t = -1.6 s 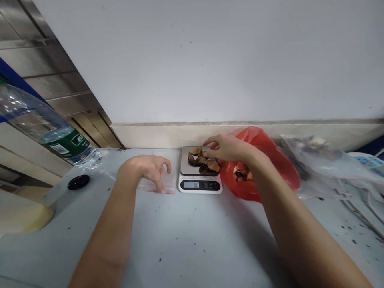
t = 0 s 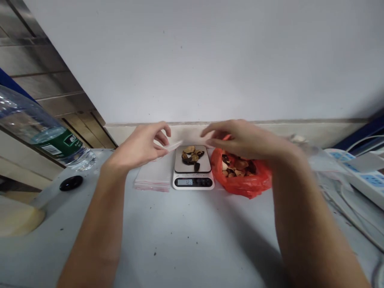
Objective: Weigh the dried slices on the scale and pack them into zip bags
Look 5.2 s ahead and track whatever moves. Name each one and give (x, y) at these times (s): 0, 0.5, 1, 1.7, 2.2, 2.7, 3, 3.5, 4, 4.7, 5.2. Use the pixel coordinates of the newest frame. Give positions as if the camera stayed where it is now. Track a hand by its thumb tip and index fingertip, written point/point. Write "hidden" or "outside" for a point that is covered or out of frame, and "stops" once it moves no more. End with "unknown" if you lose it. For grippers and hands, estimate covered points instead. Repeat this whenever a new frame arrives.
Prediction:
bunch of brown dried slices: (193, 157) (193, 157) (193, 157) (193, 157) (193, 157) (189, 155) (191, 154) (198, 158) (189, 144) (152, 165) (157, 170)
clear zip bag: (166, 150) (177, 149) (175, 149) (170, 149) (165, 154) (164, 158) (166, 158) (172, 160) (172, 153) (162, 156) (169, 160)
left hand: (168, 150)/(168, 141) (187, 153)/(184, 123) (189, 168)/(186, 138) (182, 167)/(177, 140) (171, 167)/(169, 148) (171, 170)/(170, 151) (173, 171)/(172, 151) (179, 172)/(179, 153) (192, 163)/(179, 148) (177, 161)/(172, 145) (181, 168)/(177, 152)
right hand: (207, 144)/(199, 143) (184, 149)/(191, 155) (183, 154)/(192, 156) (202, 141)/(206, 146) (196, 160)/(191, 145) (192, 174)/(182, 144) (194, 165)/(185, 153) (202, 157)/(195, 157) (186, 151)/(173, 152) (194, 168)/(189, 161) (198, 164)/(190, 155)

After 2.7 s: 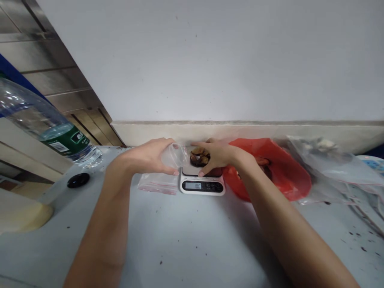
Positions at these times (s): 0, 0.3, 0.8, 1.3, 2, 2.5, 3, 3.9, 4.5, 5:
bunch of brown dried slices: (200, 158) (202, 156) (210, 161) (205, 148) (160, 170) (165, 175) (166, 175) (208, 168) (205, 172) (203, 172)
clear zip bag: (172, 158) (174, 159) (180, 161) (181, 154) (170, 157) (177, 161) (176, 161) (202, 147) (203, 155) (202, 156)
left hand: (179, 173)/(177, 151) (181, 173)/(180, 152) (188, 176)/(187, 153) (203, 166)/(188, 148) (186, 164)/(180, 145) (190, 171)/(185, 153) (192, 171)/(187, 154) (205, 148)/(195, 138) (204, 131)/(201, 140) (201, 133)/(197, 145)
right hand: (201, 177)/(190, 143) (202, 167)/(193, 154) (212, 159)/(204, 159) (196, 153)/(182, 153) (204, 171)/(198, 163) (207, 166)/(198, 157) (213, 152)/(205, 147) (210, 134)/(228, 134) (200, 144)/(210, 141) (196, 145)/(216, 149)

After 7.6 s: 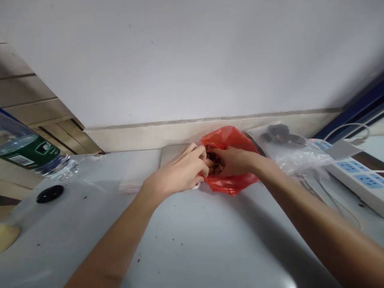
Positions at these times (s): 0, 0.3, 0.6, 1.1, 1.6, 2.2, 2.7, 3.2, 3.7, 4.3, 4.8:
bunch of tan and dark dried slices: hidden hidden (222, 162) (223, 156) (222, 159) (192, 144) (168, 158) (167, 162) stops
single dark dried slice: hidden hidden hidden hidden hidden hidden hidden (181, 148) (196, 143) (183, 150) (192, 142)
left hand: (198, 178)/(199, 188) (198, 177)/(201, 185) (200, 177)/(203, 184) (206, 176)/(211, 177) (201, 173)/(202, 174) (165, 166)/(165, 158) (166, 171)/(168, 152) (165, 169)/(167, 150) (147, 184)/(149, 170) (148, 186)/(150, 176) (141, 185)/(145, 180)

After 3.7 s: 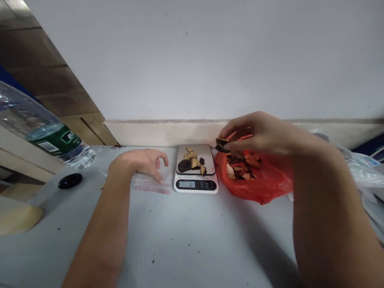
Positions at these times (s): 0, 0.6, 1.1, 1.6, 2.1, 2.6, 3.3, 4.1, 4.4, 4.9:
bunch of tan and dark dried slices: (192, 163) (192, 163) (192, 163) (192, 163) (192, 163) (192, 163) (192, 163) (190, 162) (193, 159) (197, 157)
clear zip bag: (152, 178) (152, 178) (152, 178) (152, 178) (152, 178) (154, 174) (172, 151) (165, 158) (165, 158) (169, 161)
single dark dried slice: (222, 146) (205, 152) (217, 144) (200, 148) (200, 146) hidden hidden hidden hidden hidden
left hand: (164, 182)/(164, 168) (164, 184)/(165, 173) (157, 183)/(161, 178) (160, 188)/(161, 177) (160, 185)/(161, 180) (158, 174)/(160, 174) (187, 167)/(187, 122) (173, 171)/(173, 145) (172, 171)/(172, 146) (175, 173)/(177, 150)
right hand: (223, 148)/(220, 146) (208, 152)/(205, 153) (215, 142)/(214, 143) (200, 150)/(197, 148) (200, 148)/(197, 145) (218, 154)/(213, 151) (180, 146)/(191, 150) (183, 168)/(195, 149) (186, 165)/(192, 155) (198, 164)/(192, 159)

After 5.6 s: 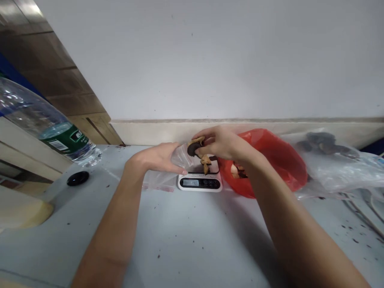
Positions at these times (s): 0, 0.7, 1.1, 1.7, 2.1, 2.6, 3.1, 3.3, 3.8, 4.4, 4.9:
bunch of tan and dark dried slices: (197, 148) (202, 159) (203, 161) (200, 156) (199, 153) (206, 151) (202, 143) (167, 170) (153, 170) (151, 169) (171, 166)
clear zip bag: (179, 160) (175, 161) (175, 160) (174, 161) (174, 161) (178, 163) (180, 162) (175, 156) (165, 163) (160, 160) (179, 145)
left hand: (191, 174)/(186, 157) (190, 167)/(185, 150) (189, 167)/(185, 149) (187, 166)/(184, 148) (186, 166)/(181, 149) (188, 172)/(186, 155) (193, 172)/(189, 157) (189, 162)/(187, 145) (169, 173)/(175, 153) (169, 167)/(175, 150) (187, 136)/(186, 114)
right hand: (198, 153)/(189, 149) (195, 162)/(200, 158) (195, 158)/(204, 146) (195, 167)/(199, 143) (195, 164)/(190, 149) (203, 159)/(199, 159) (195, 151)/(191, 147) (194, 141)/(189, 133) (191, 156)/(186, 156) (190, 147)/(178, 144) (193, 127)/(204, 132)

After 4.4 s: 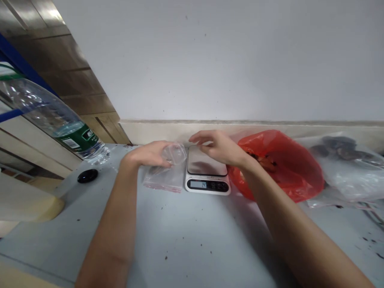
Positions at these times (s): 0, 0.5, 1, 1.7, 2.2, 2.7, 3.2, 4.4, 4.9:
bunch of tan and dark dried slices: (159, 169) (182, 167) (220, 169) (215, 167) (210, 166) (211, 167) hidden (381, 143) (381, 143)
clear zip bag: (168, 160) (191, 146) (217, 147) (218, 157) (213, 153) (216, 156) (260, 144) outside outside
left hand: (176, 167)/(183, 150) (199, 137)/(196, 114) (208, 137)/(203, 133) (214, 136)/(209, 149) (200, 131)/(194, 142) (205, 135)/(198, 145) (265, 116)/(268, 122) (250, 163)/(244, 176) (248, 163)/(244, 176)
right hand: (198, 148)/(186, 144) (207, 128)/(217, 134) (224, 123)/(242, 128) (204, 141)/(222, 147) (230, 142)/(237, 148) (240, 141)/(250, 150) (248, 152)/(250, 161) (248, 173)/(240, 165) (261, 174)/(251, 172)

